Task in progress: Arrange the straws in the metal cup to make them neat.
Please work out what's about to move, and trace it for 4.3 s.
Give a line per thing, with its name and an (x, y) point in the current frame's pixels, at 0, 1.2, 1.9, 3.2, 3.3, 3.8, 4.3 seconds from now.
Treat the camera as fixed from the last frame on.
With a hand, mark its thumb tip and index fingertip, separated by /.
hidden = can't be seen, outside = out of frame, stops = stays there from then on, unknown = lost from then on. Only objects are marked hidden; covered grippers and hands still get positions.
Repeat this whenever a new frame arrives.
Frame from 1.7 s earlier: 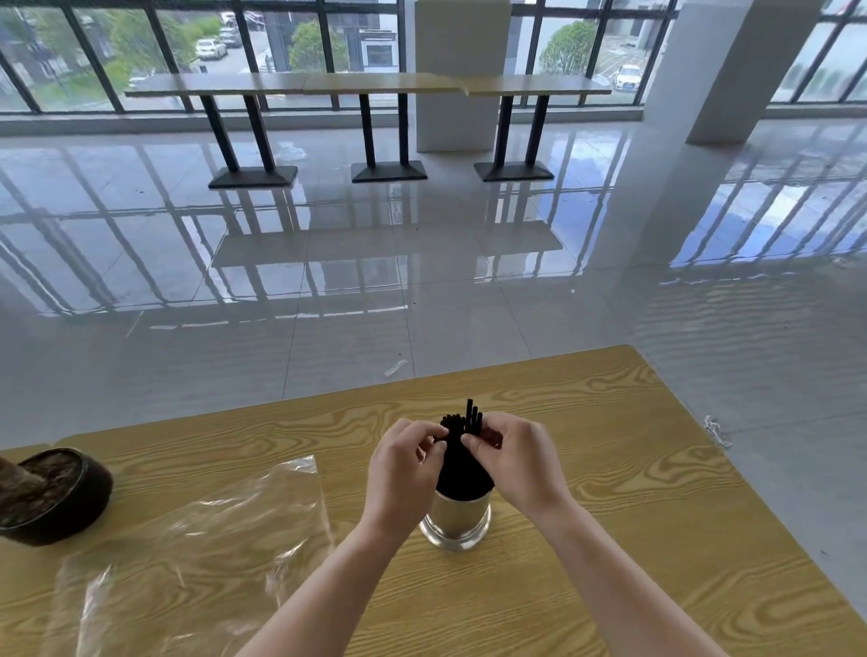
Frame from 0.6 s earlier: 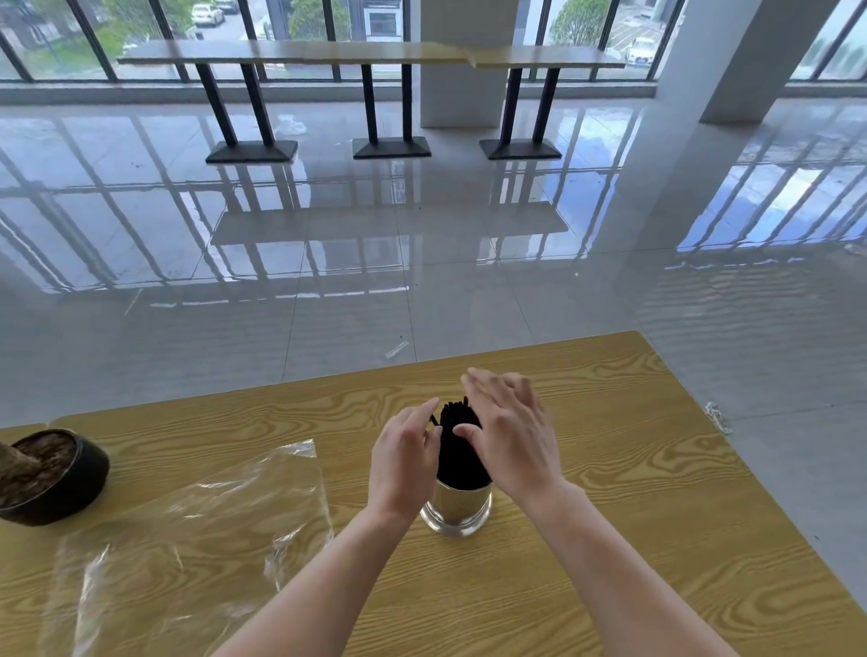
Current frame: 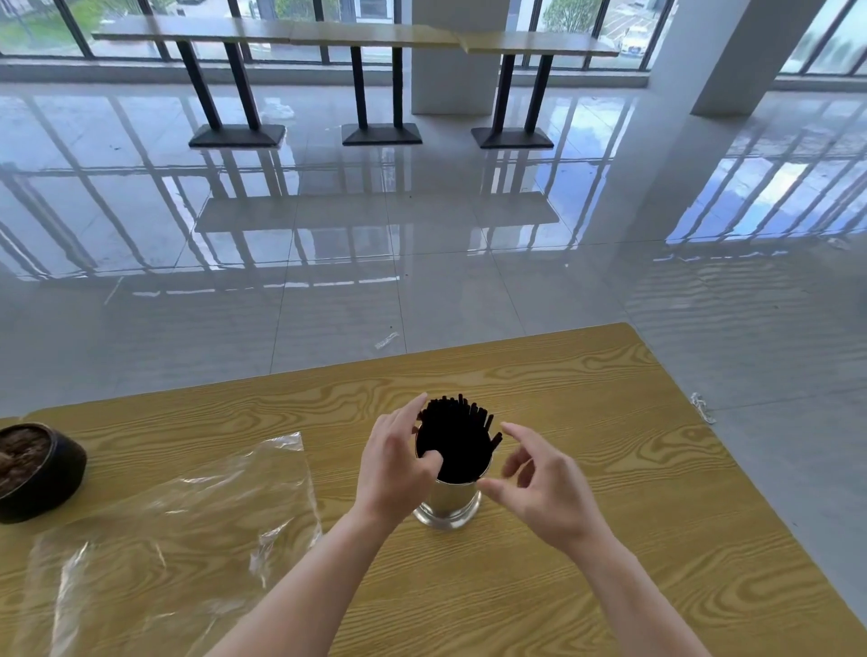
single black straw: hidden hidden hidden (412, 366) (422, 372) (463, 397) hidden
left hand: (429, 452)/(421, 394) (442, 415)/(421, 376) (455, 425)/(432, 381) (415, 353)/(426, 358) (426, 365)/(434, 366) (471, 416)/(474, 416) (431, 424)/(411, 396)
right hand: (479, 483)/(501, 421) (461, 393)/(461, 374) (454, 384)/(453, 389) (471, 441)/(467, 429) (471, 428)/(468, 412) (462, 378)/(460, 356) (467, 406)/(467, 391)

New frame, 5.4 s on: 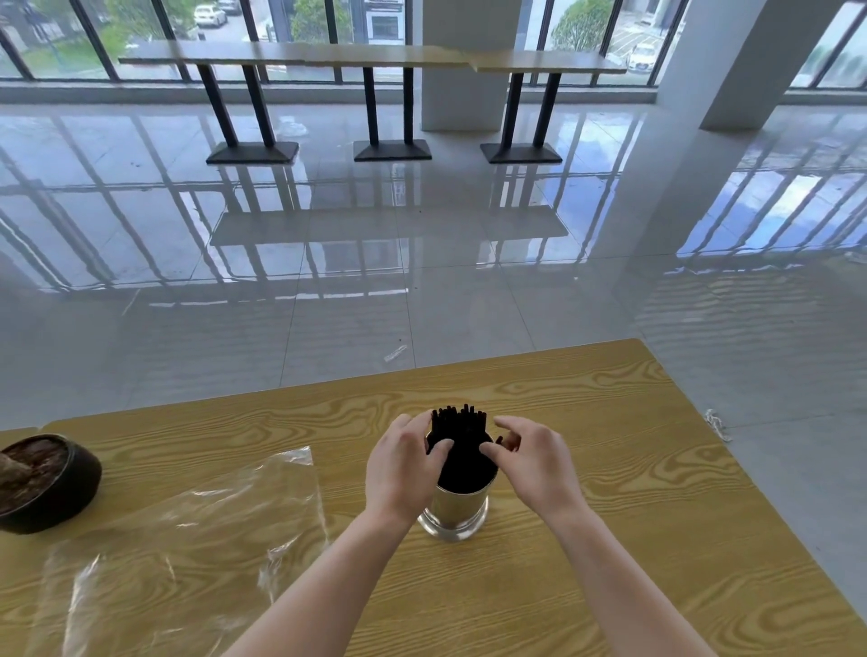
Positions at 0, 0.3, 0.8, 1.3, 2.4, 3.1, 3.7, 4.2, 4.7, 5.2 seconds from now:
left hand: (446, 437)/(441, 438) (437, 448)/(450, 438) (449, 436)/(446, 421) (450, 433)/(458, 437) (430, 433)/(416, 409) (427, 432)/(430, 401) (439, 427)/(436, 412) (443, 426)/(430, 402) (453, 448)/(422, 406) (455, 456)/(440, 395)
right hand: (480, 445)/(492, 413) (464, 433)/(470, 399) (473, 435)/(468, 394) (448, 430)/(455, 394) (486, 420)/(485, 394) (494, 422)/(476, 394) (463, 417)/(469, 390) (470, 420)/(481, 390) (463, 436)/(480, 408) (464, 433)/(469, 387)

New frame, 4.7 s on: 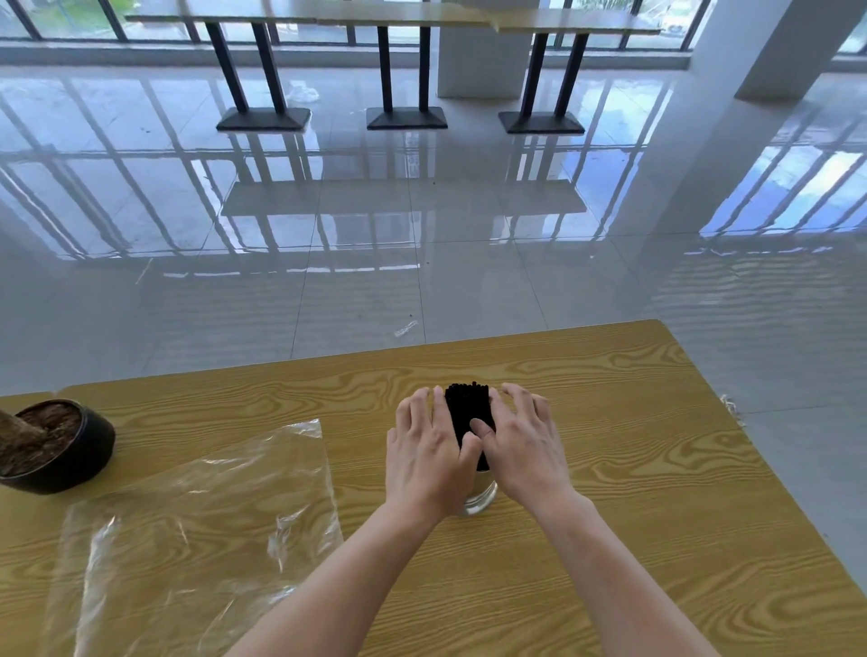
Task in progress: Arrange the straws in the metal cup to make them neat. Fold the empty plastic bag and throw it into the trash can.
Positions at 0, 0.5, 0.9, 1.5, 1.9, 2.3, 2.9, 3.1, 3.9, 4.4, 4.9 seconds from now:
clear plastic bag: (194, 539) (194, 539) (194, 539) (194, 539) (194, 539) (194, 539) (194, 539) (194, 539) (185, 592) (113, 636) (101, 621)
left hand: (465, 427)/(433, 382) (466, 435)/(452, 372) (450, 454)/(424, 395) (464, 437)/(433, 388) (437, 427)/(415, 370) (352, 436)/(319, 368) (135, 579)/(103, 547) (108, 635)/(38, 634) outside (78, 654)/(148, 636) outside/(66, 634)
right hand: (475, 414)/(493, 386) (476, 411)/(483, 364) (490, 416)/(509, 371) (481, 419)/(506, 379) (487, 403)/(502, 360) (426, 404)/(434, 352) (312, 506)/(333, 485) (319, 534)/(354, 526) (311, 521)/(309, 532) outside (170, 575)/(214, 558)

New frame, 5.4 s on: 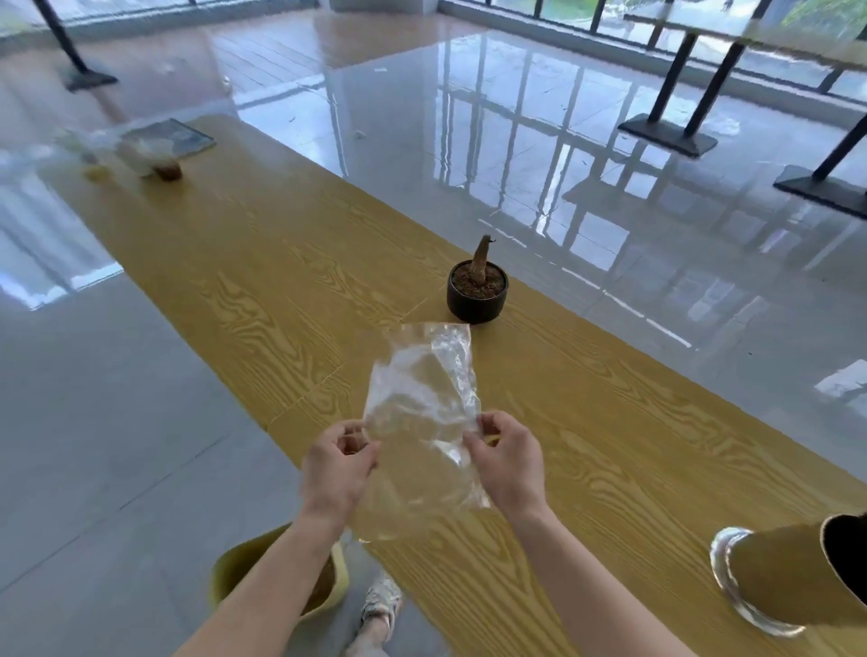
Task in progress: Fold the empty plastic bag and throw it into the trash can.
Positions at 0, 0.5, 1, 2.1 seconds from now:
clear plastic bag: (420, 431) (213, 520) (183, 578) (288, 584)
left hand: (380, 445)/(371, 425) (178, 557)/(160, 543) (152, 609)/(145, 592) (270, 611)/(266, 592)
right hand: (467, 433)/(470, 424) (281, 502)/(283, 461) (238, 558)/(241, 532) (317, 569)/(316, 575)

